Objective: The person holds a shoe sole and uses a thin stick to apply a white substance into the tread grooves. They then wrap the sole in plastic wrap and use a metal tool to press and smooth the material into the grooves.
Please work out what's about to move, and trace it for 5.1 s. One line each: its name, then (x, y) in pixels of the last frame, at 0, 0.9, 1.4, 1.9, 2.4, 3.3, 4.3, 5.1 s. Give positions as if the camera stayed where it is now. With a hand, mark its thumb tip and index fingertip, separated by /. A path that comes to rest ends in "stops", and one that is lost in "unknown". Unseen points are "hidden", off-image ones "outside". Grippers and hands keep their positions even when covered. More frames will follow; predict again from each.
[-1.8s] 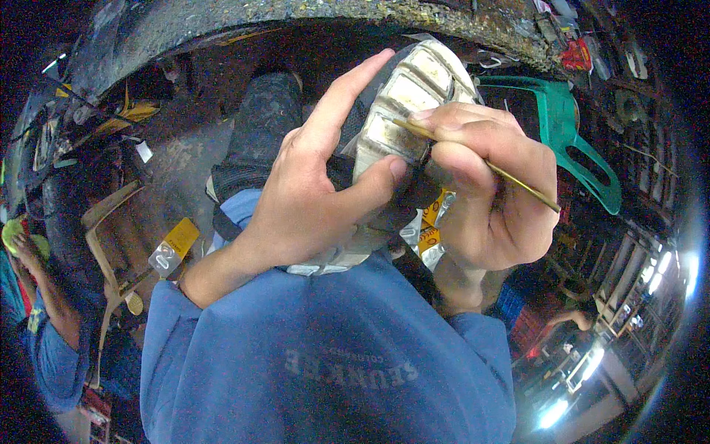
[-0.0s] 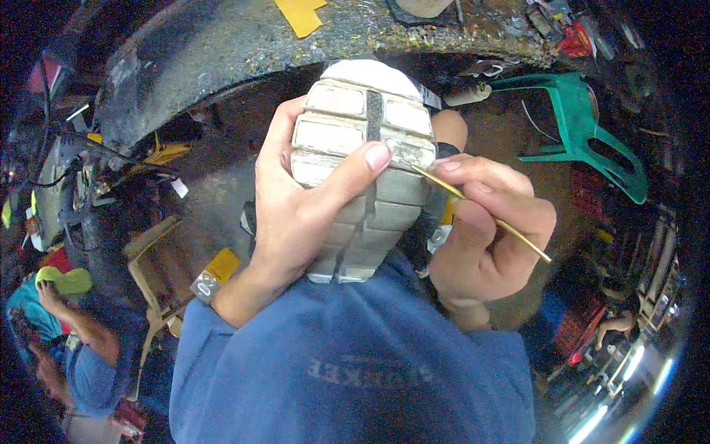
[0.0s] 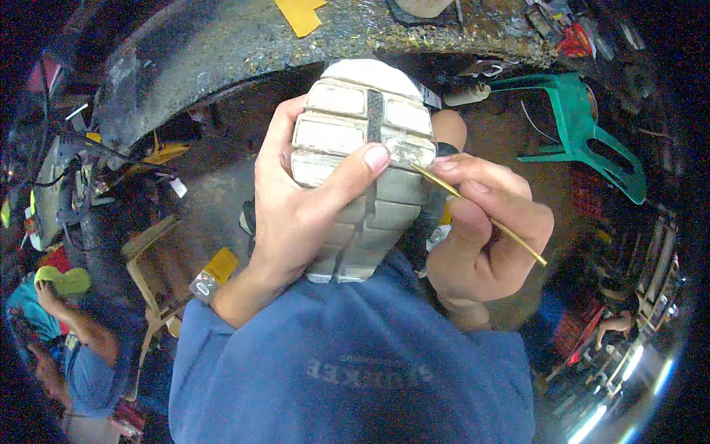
thin yellow stick brush: (477, 213) (465, 199) (462, 194) (469, 193) (456, 198) (464, 203) (482, 210) (495, 208)
right hand: (471, 206)/(480, 183) (440, 178)/(462, 168) (438, 175)/(456, 167) (436, 177)/(451, 167) (425, 182)/(442, 170) (431, 188)/(454, 174) (447, 193)/(468, 183) (477, 191)/(487, 184)

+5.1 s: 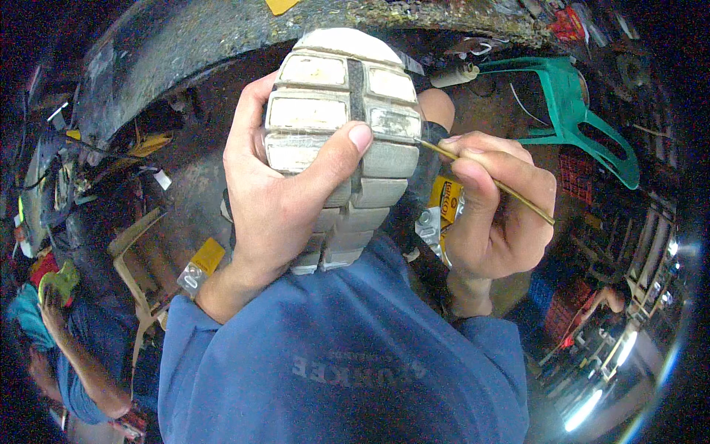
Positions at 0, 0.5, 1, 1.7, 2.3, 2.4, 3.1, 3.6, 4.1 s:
thin yellow stick brush: (486, 180) (485, 183) (482, 183) (472, 186) (486, 167) (483, 174) (473, 164) stops
right hand: (465, 161)/(475, 154) (466, 165)/(476, 156) (465, 163)/(476, 156) (447, 166)/(462, 157) (465, 153)/(475, 143) (463, 154)/(472, 143) (444, 144)/(461, 133) (453, 150)/(461, 138) (441, 147)/(457, 136)

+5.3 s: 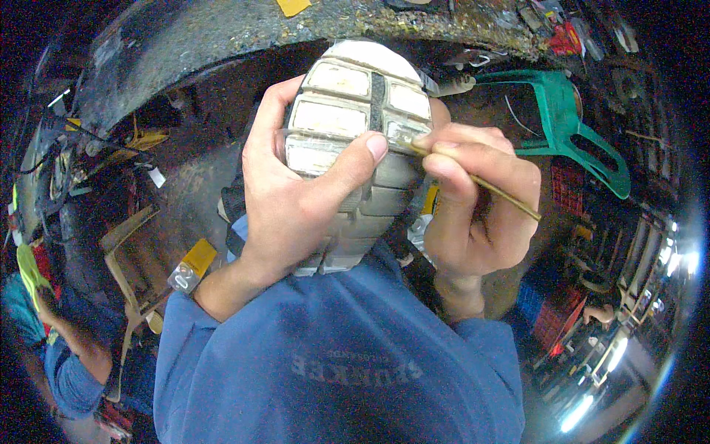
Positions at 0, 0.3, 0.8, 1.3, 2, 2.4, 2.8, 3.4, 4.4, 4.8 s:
thin yellow stick brush: (473, 180) (463, 188) (484, 191) (501, 171) (486, 189) (481, 181) (481, 184) (481, 175) (475, 164) (475, 166)
left hand: (381, 139)/(339, 85) (375, 140)/(333, 86) (376, 140)/(335, 86) (374, 141)/(330, 83) (378, 118)/(356, 61) (378, 118)/(352, 69) (385, 124)/(355, 73) (385, 122)/(359, 72) (379, 112)/(361, 71) (377, 109)/(359, 78)
right hand: (436, 155)/(453, 150) (437, 168)/(453, 160) (463, 173)/(476, 166) (499, 163)/(507, 147) (455, 177)/(480, 147) (456, 159)/(479, 143) (450, 161)/(479, 144) (456, 156)/(474, 140) (451, 151)/(459, 132) (419, 148)/(455, 132)

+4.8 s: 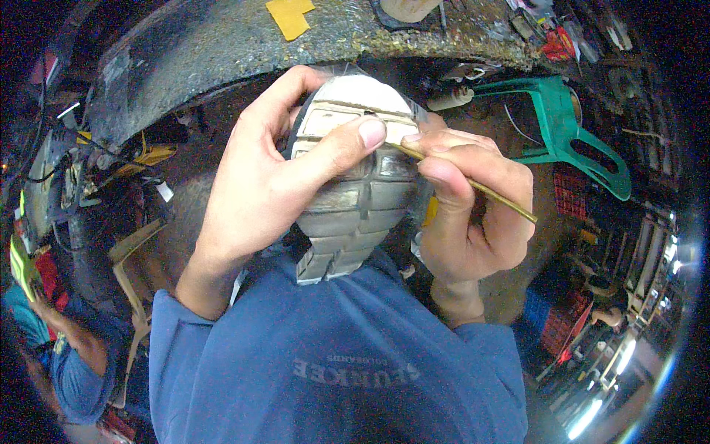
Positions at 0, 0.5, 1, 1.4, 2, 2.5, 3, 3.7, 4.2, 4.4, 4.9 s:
shoe with white treaded sole: (357, 175) (358, 176) (358, 175) (356, 172) (354, 176) (359, 181) (364, 183) (366, 183) (366, 187) (369, 185) (372, 184)
thin yellow stick brush: (463, 180) (465, 181) (487, 180) (492, 177) (490, 169) (493, 173) (496, 176) (492, 179) (479, 185) (488, 183) (495, 181)
left hand: (375, 132)/(359, 102) (384, 131)/(363, 102) (387, 132)/(366, 103) (393, 134)/(364, 100) (391, 136)/(362, 106) (394, 142)/(368, 110) (399, 147)/(370, 110) (401, 148)/(375, 108) (397, 150)/(374, 109) (399, 155)/(377, 113) (403, 159)/(380, 110)
right hand: (413, 166)/(444, 151) (442, 166)/(453, 153) (466, 164)/(477, 152) (474, 164)/(485, 155) (471, 155)/(481, 146) (476, 157)/(487, 147) (475, 158)/(487, 148) (469, 160)/(485, 150) (455, 164)/(472, 153) (460, 167)/(478, 153) (475, 167)/(489, 154)

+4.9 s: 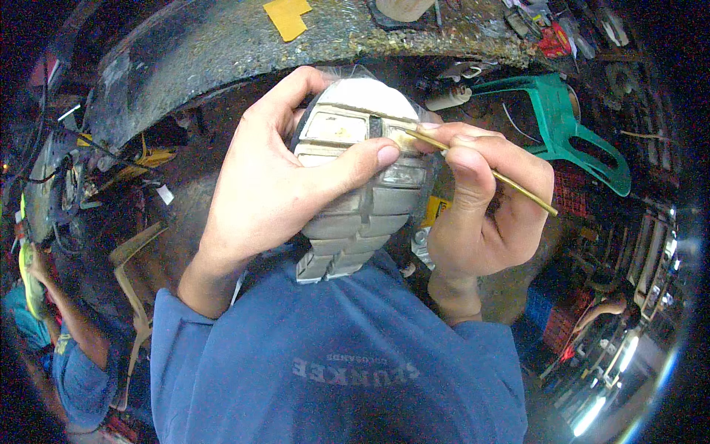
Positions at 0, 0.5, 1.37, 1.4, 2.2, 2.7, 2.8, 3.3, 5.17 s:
shoe with white treaded sole: (362, 178) (363, 175) (357, 179) (357, 180) (355, 178) (349, 180) (350, 179) (329, 184) (345, 178)
thin yellow stick brush: (480, 169) (477, 167) (473, 185) (470, 186) (488, 177) (467, 161) (458, 160) (459, 182) (458, 154)
left hand: (391, 151)/(368, 106) (389, 126)/(368, 98) (379, 128)/(363, 105) (381, 130)/(364, 107) (381, 130)/(362, 104) (371, 132)/(355, 107) (368, 130)/(352, 105) (350, 136)/(336, 110) (368, 125)/(353, 102)
right hand: (460, 155)/(474, 143) (452, 152)/(467, 141) (451, 166)/(461, 157) (448, 170)/(459, 161) (470, 158)/(479, 150) (434, 138)/(447, 131) (413, 138)/(426, 132) (436, 161)/(447, 155) (417, 138)/(433, 129)

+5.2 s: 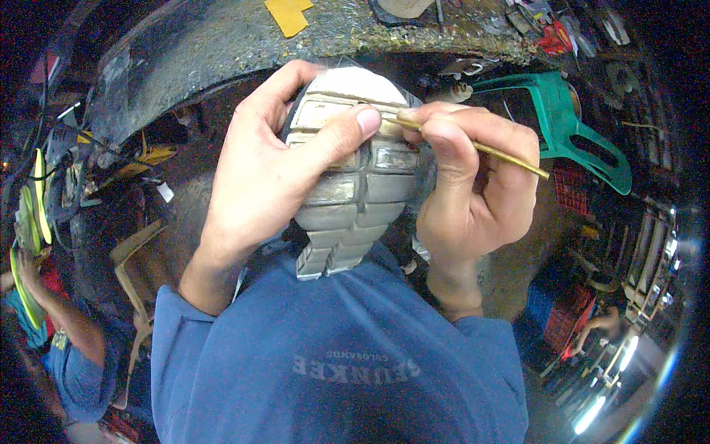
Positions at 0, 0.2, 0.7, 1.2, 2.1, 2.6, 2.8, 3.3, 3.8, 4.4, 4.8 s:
shoe with white treaded sole: (353, 169) (352, 166) (311, 156) (332, 114) (326, 169) (336, 170) (338, 169) (338, 169) (332, 160) stops
thin yellow stick brush: (469, 144) (469, 137) (459, 110) (452, 94) (402, 140) (407, 144) (409, 141) (410, 139) (464, 185) (436, 201) (418, 112)
left hand: (377, 115)/(360, 93) (378, 114)/(360, 93) (298, 72)/(310, 69) (344, 111)/(336, 76) (327, 166)/(334, 132) (322, 153)/(344, 135) (321, 151)/(344, 133) (325, 156)/(346, 126) (330, 161)/(334, 110) (336, 171)/(335, 121) (333, 157)/(316, 105)
right hand: (428, 128)/(443, 120) (444, 113)/(455, 107) (462, 118)/(454, 116) (436, 127)/(448, 89) (342, 178)/(398, 127) (346, 183)/(401, 131) (353, 178)/(405, 130) (360, 171)/(406, 125) (483, 202)/(460, 156) (444, 194)/(422, 169) (403, 122)/(371, 126)

